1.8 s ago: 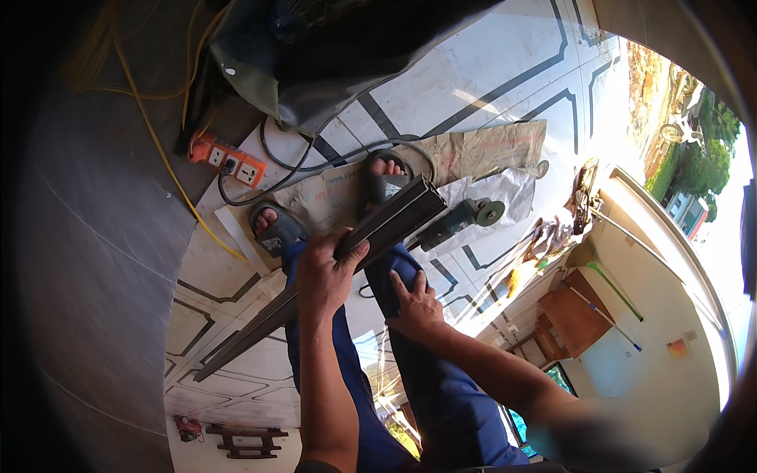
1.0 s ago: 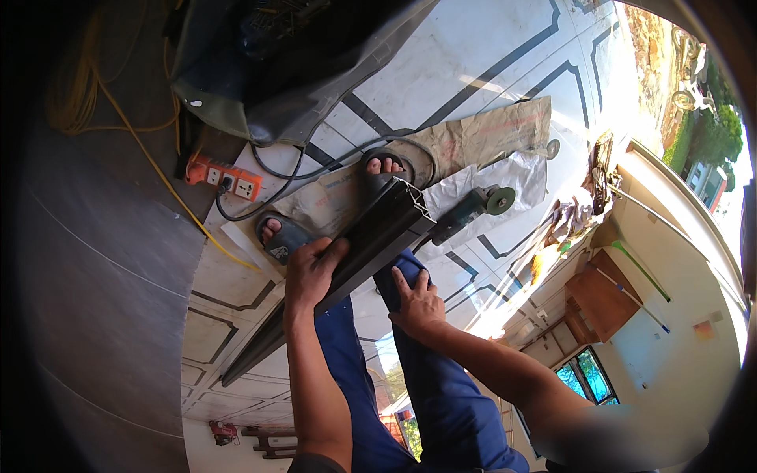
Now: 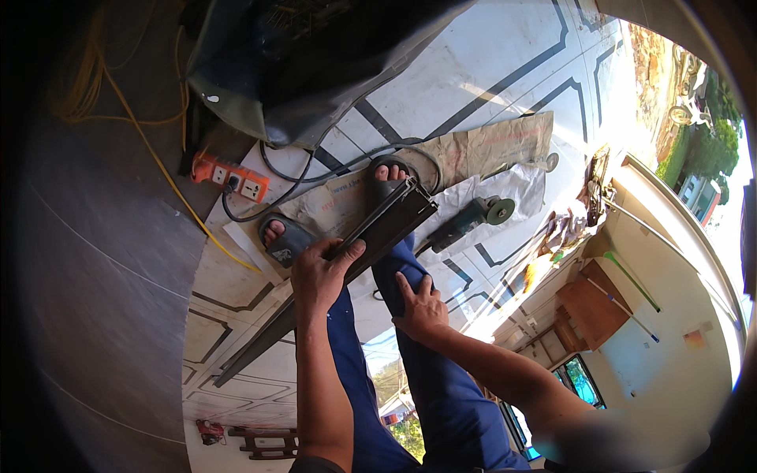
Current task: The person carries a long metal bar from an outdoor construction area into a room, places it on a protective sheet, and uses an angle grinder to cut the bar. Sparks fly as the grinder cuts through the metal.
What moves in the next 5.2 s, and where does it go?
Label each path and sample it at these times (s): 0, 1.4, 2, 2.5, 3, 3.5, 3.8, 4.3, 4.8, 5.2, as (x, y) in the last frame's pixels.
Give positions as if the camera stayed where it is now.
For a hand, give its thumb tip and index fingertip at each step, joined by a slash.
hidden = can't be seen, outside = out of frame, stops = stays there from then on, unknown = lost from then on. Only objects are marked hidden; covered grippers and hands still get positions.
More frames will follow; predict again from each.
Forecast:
long dark metal bar: (291, 315) (290, 315) (291, 310) (291, 315) (293, 308) (292, 311) (291, 310) (293, 311) (294, 308) (326, 215)
left hand: (363, 241)/(344, 250) (364, 240)/(342, 247) (368, 242)/(339, 244) (365, 239)/(347, 246) (372, 242)/(343, 244) (368, 239)/(348, 247) (365, 239)/(348, 245) (366, 237)/(349, 245) (366, 238)/(345, 244) (350, 240)/(319, 240)

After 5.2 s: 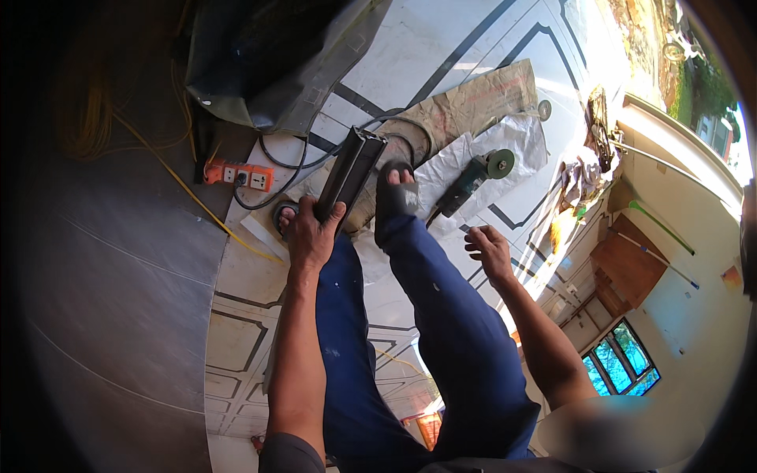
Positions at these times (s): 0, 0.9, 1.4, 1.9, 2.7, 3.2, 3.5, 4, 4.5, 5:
long dark metal bar: (335, 199) (306, 321) (300, 283) (300, 283) (305, 274) (313, 274) stops
teal corded angle grinder: (470, 181) (470, 181) (476, 189) (395, 256) (442, 213) (420, 195) (418, 192) (413, 192) (411, 190) (407, 191)
left hand: (345, 202)/(322, 212) (373, 265)/(352, 259) (374, 254)/(347, 244) (439, 282)/(420, 253) (360, 242)/(338, 237) (365, 243)/(347, 243) stops
right hand: (472, 229)/(468, 234) (478, 192)/(476, 185) (472, 185)/(466, 170) (399, 261)/(371, 240) (441, 227)/(437, 197) (427, 208)/(414, 182) (424, 205)/(410, 178) (422, 202)/(401, 177) stops

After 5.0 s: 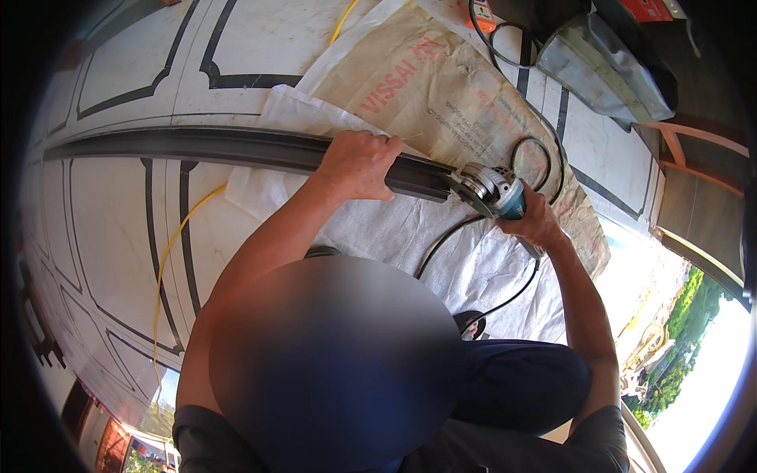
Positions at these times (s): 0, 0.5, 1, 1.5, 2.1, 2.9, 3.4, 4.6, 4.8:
long dark metal bar: (263, 147) (262, 147) (262, 145) (262, 146) (263, 146) (263, 146) (262, 145) (247, 153) (237, 149)
teal corded angle grinder: (507, 202) (505, 202) (504, 201) (503, 202) (503, 200) (504, 202) (502, 199) (538, 237) (549, 249)
left hand: (382, 187)/(385, 155) (384, 187)/(385, 153) (385, 187)/(385, 153) (383, 186)/(384, 152) (382, 185)/(384, 151) (386, 186)/(385, 151) (385, 187)/(383, 151) (370, 195)/(381, 155) (352, 192)/(360, 148)
right hand: (500, 222)/(506, 185) (497, 221)/(506, 181) (496, 222)/(507, 181) (496, 223)/(508, 186) (495, 221)/(507, 183) (496, 221)/(510, 185) (495, 220)/(509, 182) (523, 254)/(534, 227) (536, 262)/(540, 239)

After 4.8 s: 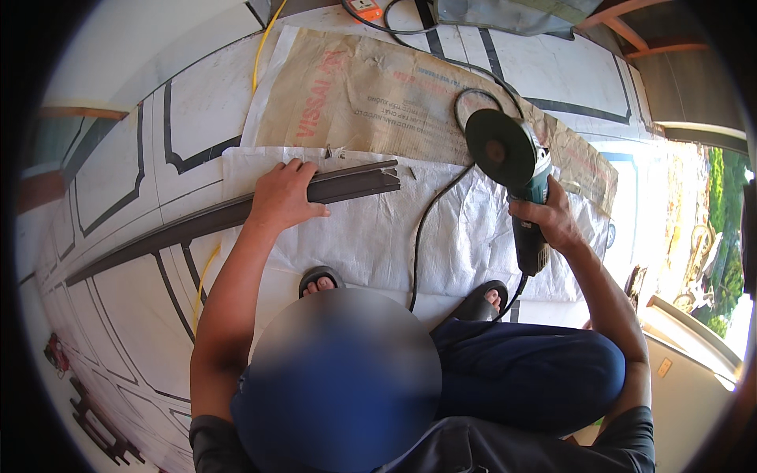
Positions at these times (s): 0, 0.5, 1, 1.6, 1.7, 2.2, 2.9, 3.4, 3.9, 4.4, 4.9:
long dark metal bar: (225, 215) (222, 216) (207, 233) (212, 232) (212, 231) (208, 210) (202, 220) (208, 216) (203, 245) (184, 287) (204, 255)
teal corded angle grinder: (528, 187) (527, 181) (510, 194) (486, 189) (483, 187) (444, 164) (437, 161) (462, 162) (471, 170) (423, 181) (441, 178)
left hand: (323, 213)/(314, 173) (320, 208)/(308, 176) (285, 230)/(270, 199) (293, 231)/(276, 196) (293, 231)/(276, 197) (293, 208)/(273, 176) (294, 203)/(272, 175) (238, 179)/(272, 203) (219, 224)/(235, 210) (189, 282)/(205, 263) (237, 234)/(263, 231)
right hand: (516, 206)/(517, 182) (516, 199)/(515, 180) (498, 216)/(504, 188) (476, 215)/(482, 176) (473, 216)/(476, 170) (436, 190)/(442, 139) (431, 185)/(433, 138) (449, 184)/(454, 136) (459, 192)/(464, 152) (418, 211)/(405, 169) (431, 208)/(434, 163)

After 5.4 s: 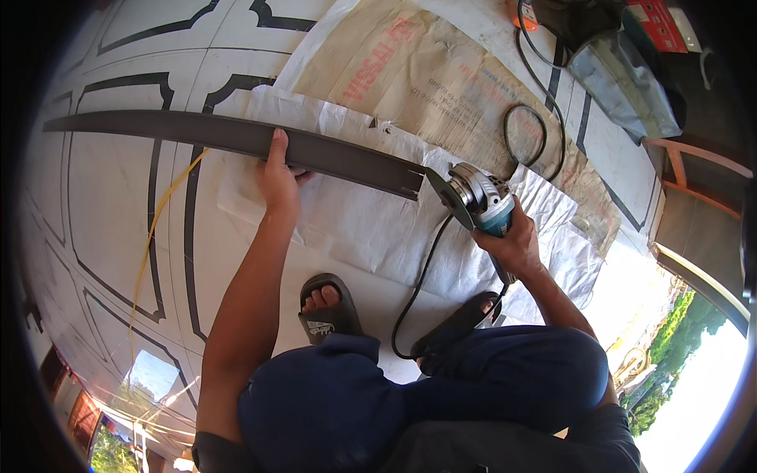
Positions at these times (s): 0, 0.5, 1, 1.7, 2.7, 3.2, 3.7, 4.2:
teal corded angle grinder: (491, 215) (489, 213) (490, 210) (489, 206) (488, 202) stops
right hand: (476, 232)/(495, 198) (472, 232)/(493, 196) (472, 229)/(492, 195) (471, 227)/(490, 192) (470, 220)/(487, 181) stops

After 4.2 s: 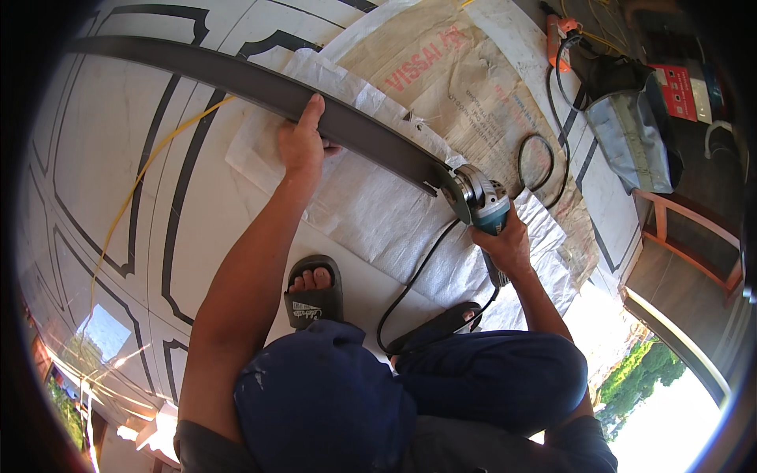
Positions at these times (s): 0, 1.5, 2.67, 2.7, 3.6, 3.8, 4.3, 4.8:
long dark metal bar: (266, 88) (257, 91) (285, 56) (283, 58) (244, 80) (214, 96) (239, 112) (237, 109)
teal corded angle grinder: (488, 214) (509, 239) (504, 237) (501, 237) (519, 249) (514, 234) (452, 192) (444, 180)
left hand: (319, 94)/(320, 109) (300, 97)/(313, 104) (307, 42)/(302, 65) (307, 42)/(301, 67) (288, 69)/(280, 77) (259, 91)/(244, 102) (268, 103)/(250, 120) (270, 103)/(250, 123)
right hand: (472, 229)/(495, 199) (489, 251)/(507, 225) (496, 239)/(493, 227) (496, 238)/(493, 226) (512, 258)/(511, 237) (497, 253)/(504, 212) (450, 218)/(443, 169) (444, 206)/(434, 159)

